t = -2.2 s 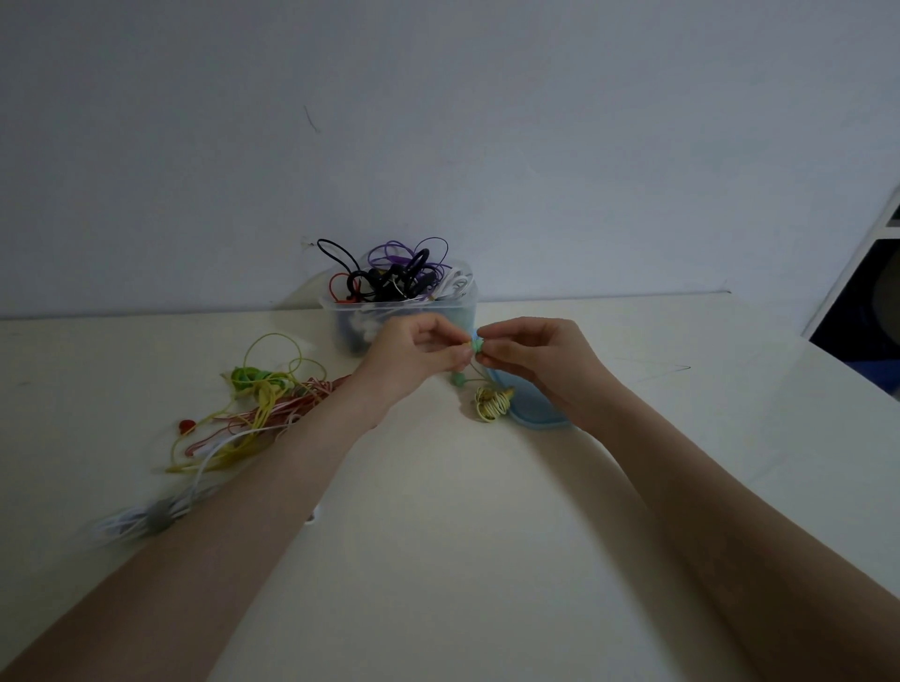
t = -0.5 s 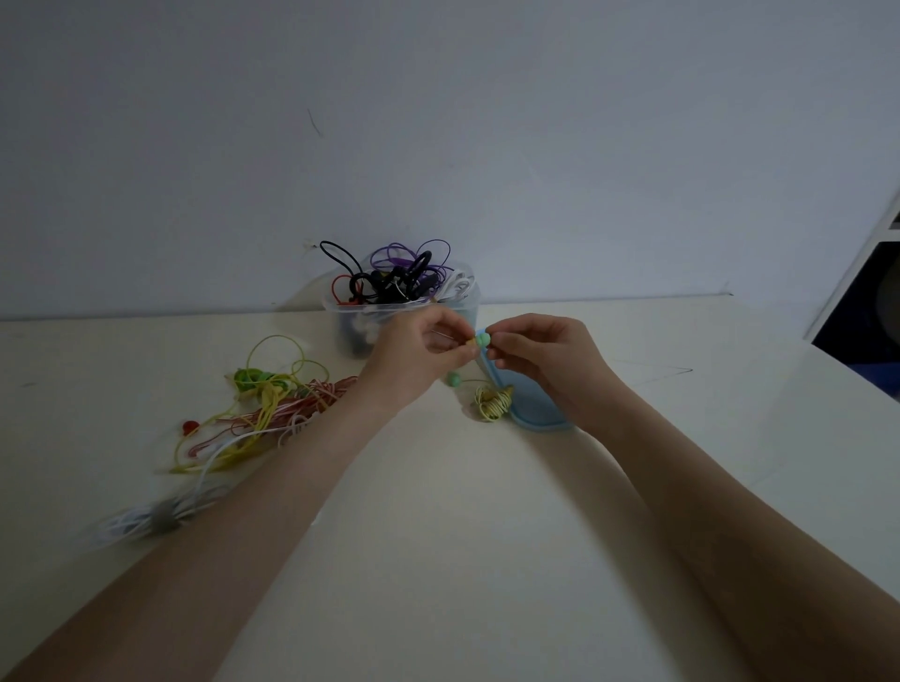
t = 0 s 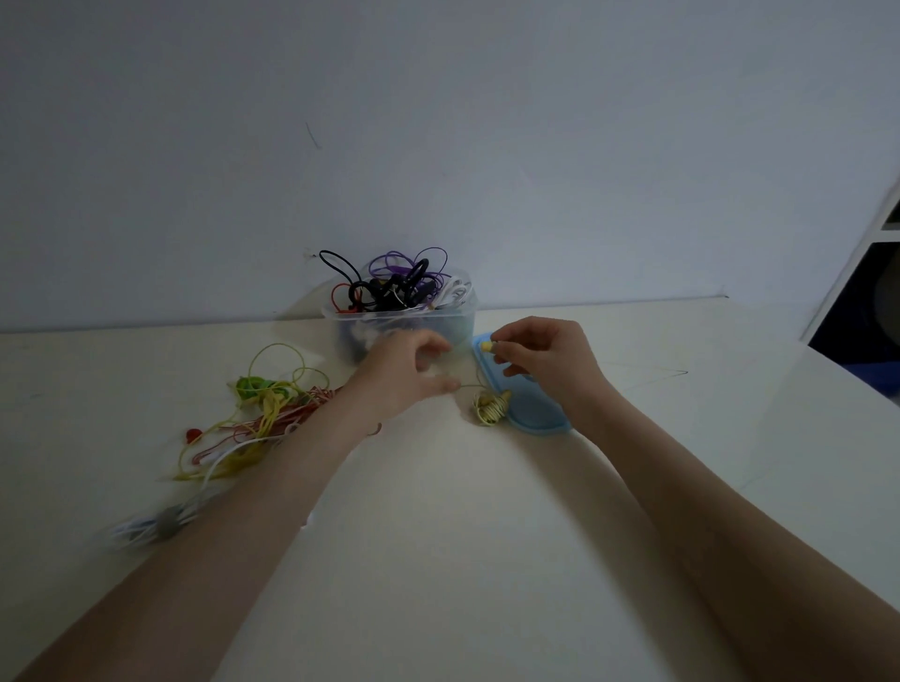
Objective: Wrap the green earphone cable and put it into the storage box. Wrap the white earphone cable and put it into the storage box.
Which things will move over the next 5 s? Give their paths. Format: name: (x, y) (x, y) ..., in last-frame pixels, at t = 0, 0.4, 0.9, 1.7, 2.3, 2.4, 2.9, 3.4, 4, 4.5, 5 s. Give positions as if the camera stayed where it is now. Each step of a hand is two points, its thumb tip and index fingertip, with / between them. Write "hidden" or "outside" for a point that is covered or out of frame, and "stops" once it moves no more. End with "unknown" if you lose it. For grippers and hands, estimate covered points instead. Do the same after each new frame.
pale green coiled earphones: (491, 406) (489, 407) (490, 407) (425, 223) (399, 268) (396, 275) (380, 301) stops
white earphones with grey strap: hidden hidden hidden (302, 475) (302, 475) (302, 475) (302, 475) (298, 478) (437, 320) (503, 351) (503, 416)
left hand: (462, 382)/(456, 347) (470, 383)/(466, 350) (470, 373)/(475, 336) (411, 153)/(401, 124) (395, 299)/(416, 288) (395, 304)/(415, 289) (343, 350)/(355, 356) (289, 430)/(318, 408) (334, 365)/(348, 360) (446, 322)/(454, 321) (486, 371)/(485, 346)
right hand: (494, 348)/(493, 345) (503, 352)/(496, 343) (488, 356)/(483, 350) (430, 150)/(431, 142) (430, 293)/(402, 295) (432, 291)/(405, 293) (348, 389)/(338, 384) (287, 452)/(305, 419) (423, 297)/(417, 324) (507, 338)/(490, 350) (546, 315)/(539, 321)

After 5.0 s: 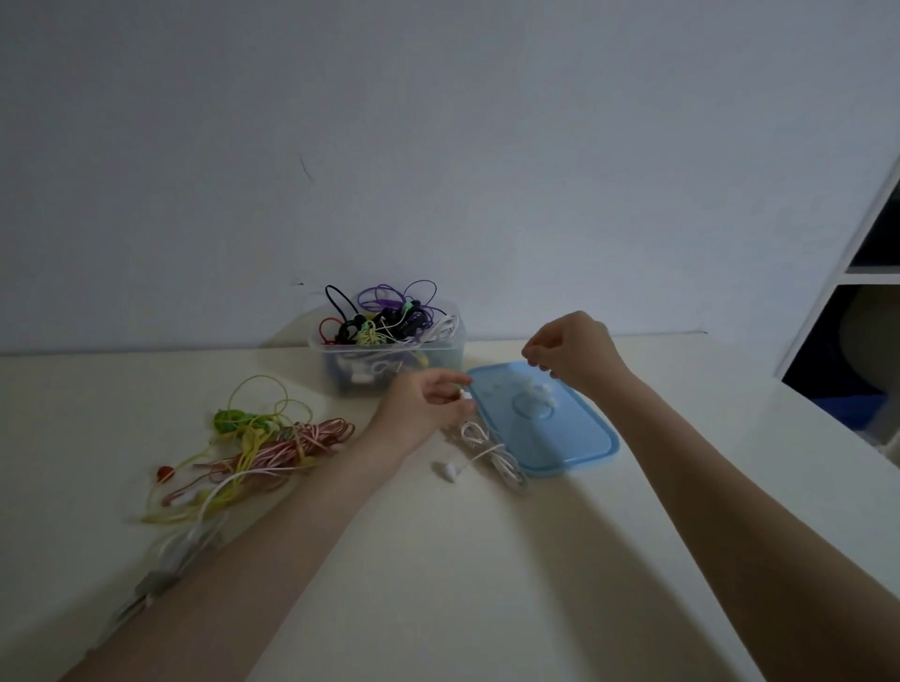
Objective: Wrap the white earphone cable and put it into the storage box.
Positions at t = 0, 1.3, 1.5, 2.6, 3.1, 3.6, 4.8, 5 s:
white earphones with grey strap: (491, 453) (478, 447) stops
left hand: (474, 406)/(474, 381) (457, 382)/(457, 370) (458, 383)/(459, 371) (465, 380)/(462, 365) (461, 393)/(463, 380) (423, 406)/(440, 401) (445, 390)/(444, 375) (454, 392)/(452, 373)
right hand: (534, 350)/(526, 355) (473, 382)/(468, 376) (476, 377)/(469, 371) (478, 378)/(466, 378) (540, 352)/(531, 360) (508, 373)/(491, 374) (458, 395)/(458, 385) (471, 385)/(462, 375)

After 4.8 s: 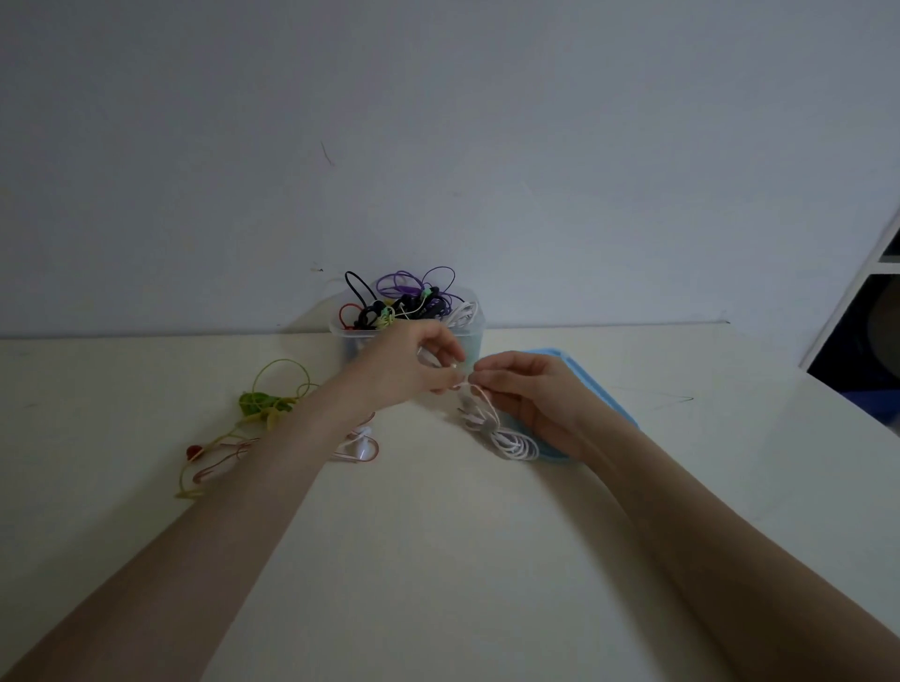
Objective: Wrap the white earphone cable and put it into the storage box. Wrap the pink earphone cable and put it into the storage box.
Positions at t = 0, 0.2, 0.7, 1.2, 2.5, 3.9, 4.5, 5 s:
white earphones with grey strap: (496, 430) (496, 431) (496, 432) (496, 434) (439, 264) (438, 315) stops
pink earphones: (318, 428) (318, 428) (318, 428) (318, 428) (318, 428) (380, 417) (410, 425) (469, 310)
yellow earphones: (253, 437) (253, 437) (253, 437) hidden hidden (271, 465) (322, 473) (340, 453)
left hand: (465, 377)/(464, 361) (474, 378)/(472, 360) (483, 378)/(479, 357) (482, 376)/(461, 352) (416, 236)/(423, 218) (281, 424)/(285, 425) (378, 427)/(374, 383) (355, 424)/(343, 397)
right hand: (478, 381)/(478, 371) (490, 372)/(482, 361) (489, 372)/(477, 363) (490, 376)/(480, 366) (439, 263)/(442, 256) (423, 393)/(418, 387) (437, 424)/(426, 385) (483, 307)/(470, 316)

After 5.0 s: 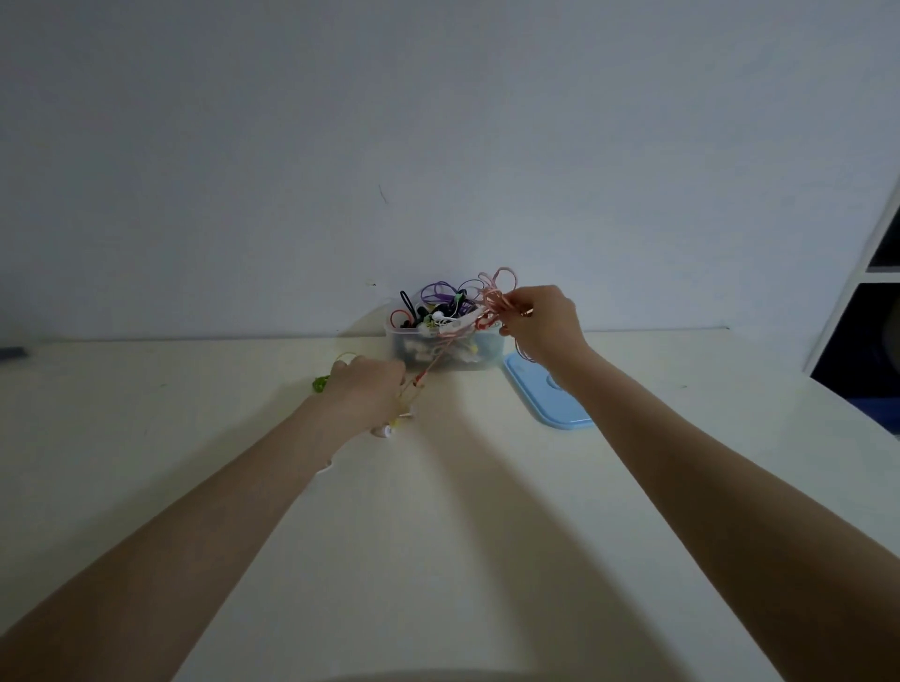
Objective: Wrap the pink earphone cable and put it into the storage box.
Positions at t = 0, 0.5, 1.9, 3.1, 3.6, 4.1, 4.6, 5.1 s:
pink earphones: (494, 300) (531, 250) (509, 437) stops
yellow earphones: (398, 413) (431, 416) (412, 388) stops
left hand: (407, 397)/(397, 378) (483, 364)/(483, 364) (512, 365)/(515, 351) (510, 366)/(505, 354) (510, 368)/(508, 354) (511, 364)/(509, 351) (514, 366)/(518, 337) (513, 371)/(512, 360)
right hand: (505, 305)/(495, 313) (530, 253)/(518, 249) (530, 353)/(522, 354) (515, 362)/(507, 353) (515, 361)/(504, 355) (517, 358)/(506, 353) (529, 346)/(523, 345) (564, 348)/(559, 351)

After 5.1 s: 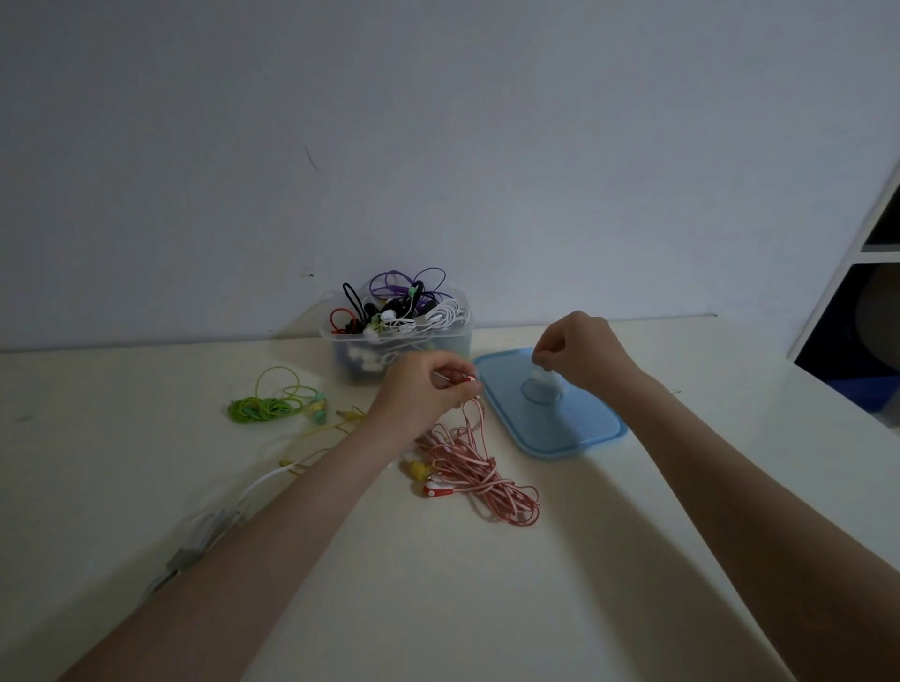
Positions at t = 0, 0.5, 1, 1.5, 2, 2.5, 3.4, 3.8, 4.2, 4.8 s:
pink earphones: (475, 472) (473, 471) (481, 472) (484, 459) (494, 457) stops
left hand: (481, 385)/(479, 371) (450, 370)/(455, 367) (429, 491)/(446, 470) (464, 421)/(470, 420) (481, 411)/(487, 398) (481, 408)/(482, 387) (493, 398)/(487, 390) (485, 394)/(486, 387) (475, 389)/(476, 379) (474, 393)/(476, 380)
right hand: (541, 352)/(535, 354) (547, 362)/(533, 364) (495, 398)/(489, 398) (483, 389)/(481, 385) (491, 404)/(492, 397) (496, 391)/(487, 381) (571, 358)/(559, 363) (552, 371)/(535, 371) (489, 386)/(482, 378) (486, 388)/(479, 380)

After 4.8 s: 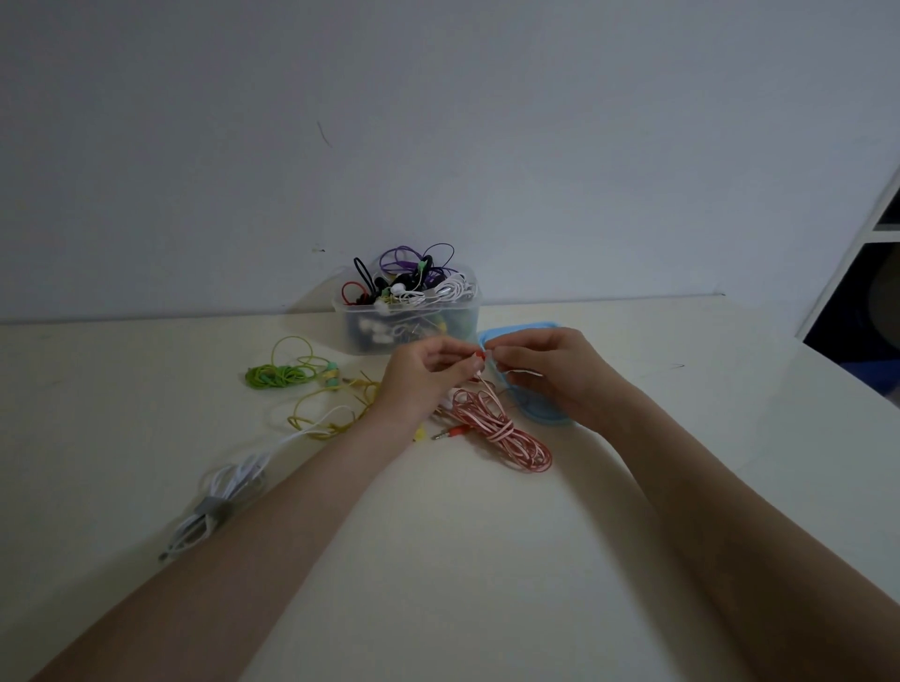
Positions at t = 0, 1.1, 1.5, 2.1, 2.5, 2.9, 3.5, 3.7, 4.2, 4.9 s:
left hand: (481, 362)/(484, 349) (477, 361)/(476, 347) (478, 363)/(478, 350) (481, 366)/(486, 350) (480, 365)/(483, 348) (478, 370)/(480, 356) (480, 369)/(482, 351) (481, 368)/(482, 352) (484, 376)/(474, 357) (466, 362)/(465, 344)
right hand: (493, 358)/(487, 349) (492, 354)/(484, 348) (488, 357)/(481, 345) (491, 363)/(486, 361) (494, 364)/(487, 357) (493, 363)/(488, 353) (491, 364)/(484, 352) (493, 360)/(486, 350) (487, 360)/(477, 348) (481, 365)/(503, 383)

